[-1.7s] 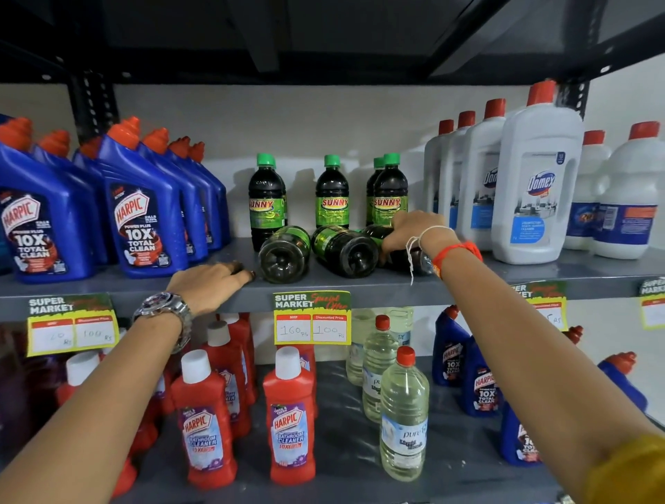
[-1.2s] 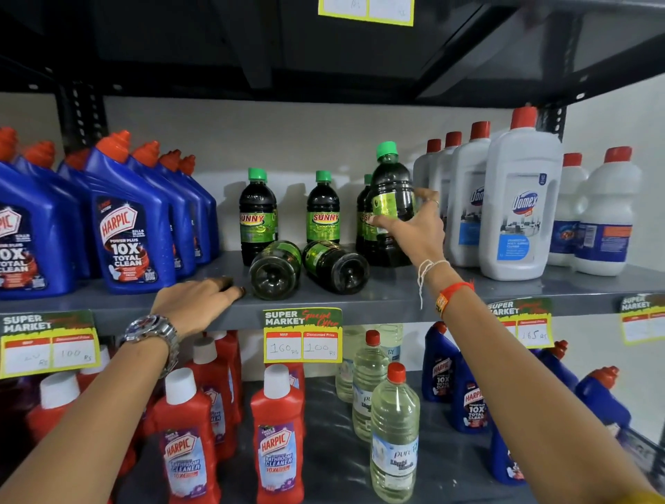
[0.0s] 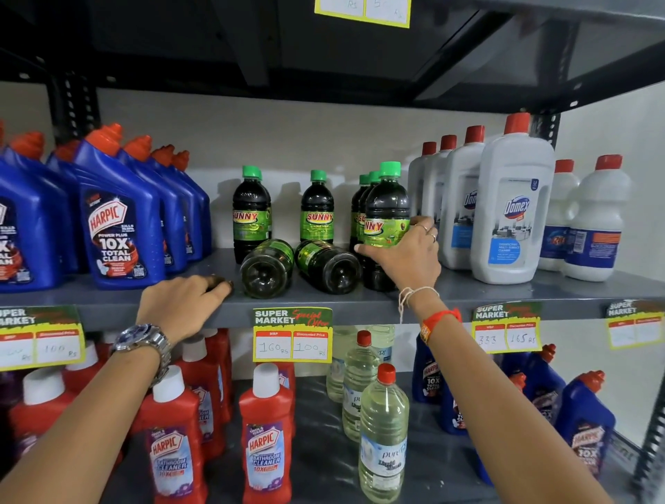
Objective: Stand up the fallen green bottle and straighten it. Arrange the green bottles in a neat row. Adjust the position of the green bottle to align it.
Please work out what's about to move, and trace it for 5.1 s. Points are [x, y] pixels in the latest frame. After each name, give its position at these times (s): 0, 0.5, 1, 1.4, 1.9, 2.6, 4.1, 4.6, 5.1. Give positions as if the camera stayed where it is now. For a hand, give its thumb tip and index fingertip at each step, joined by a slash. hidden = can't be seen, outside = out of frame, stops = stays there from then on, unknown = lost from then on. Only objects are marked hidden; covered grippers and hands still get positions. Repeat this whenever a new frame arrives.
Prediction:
dark Sunny bottle with green cap: [328, 267] [328, 267] [328, 267] [324, 268] [317, 236] [325, 226] stops
left hand: [207, 291]/[229, 273] [206, 293]/[227, 274] [210, 290]/[228, 275] [211, 289]/[229, 276] [216, 286]/[226, 277] [213, 285]/[230, 274] [216, 284]/[225, 277] [217, 296]/[208, 278] [216, 296]/[207, 283]
right hand: [354, 245]/[420, 222] [359, 248]/[426, 224] [363, 243]/[425, 216] [301, 253]/[323, 233] [301, 243]/[332, 224] [291, 248]/[357, 207] [296, 253]/[358, 221] [224, 249]/[247, 235] [239, 250]/[267, 232]

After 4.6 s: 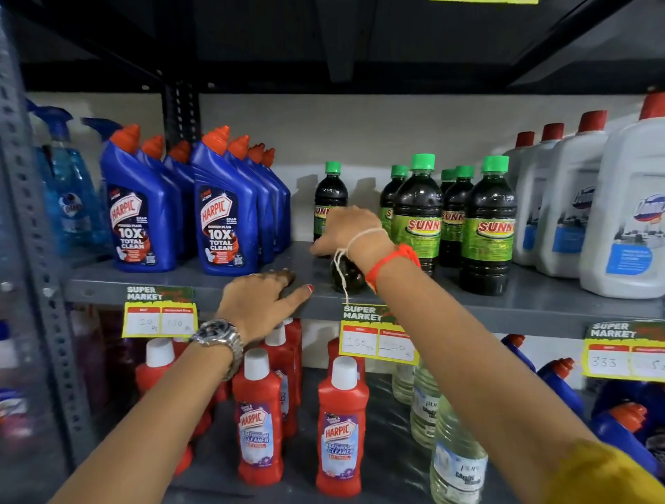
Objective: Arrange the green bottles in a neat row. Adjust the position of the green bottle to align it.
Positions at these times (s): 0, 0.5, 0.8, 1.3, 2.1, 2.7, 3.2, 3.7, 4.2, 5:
dark Sunny bottle with green cap: [418, 220] [418, 220] [418, 220] [418, 220] [418, 220] [418, 220] [416, 226] [407, 223] stops
dark Sunny bottle with green cap: [351, 268] [350, 264] [335, 203] [328, 222] stops
left hand: [311, 288]/[297, 270] [309, 288]/[296, 274] [309, 287]/[298, 270] [309, 287]/[295, 271] [310, 287]/[295, 270] [310, 286]/[296, 269] [340, 266]/[299, 227] [345, 265]/[323, 257] [351, 265]/[318, 259] [335, 289]/[297, 280]
right hand: [314, 243]/[333, 231] [325, 245]/[351, 228] [312, 209]/[357, 168] [300, 234]/[357, 191] [305, 248]/[352, 217] [316, 252]/[354, 221] [401, 272]/[453, 228] [390, 275]/[429, 245] [389, 276]/[430, 241] [462, 279]/[509, 245]

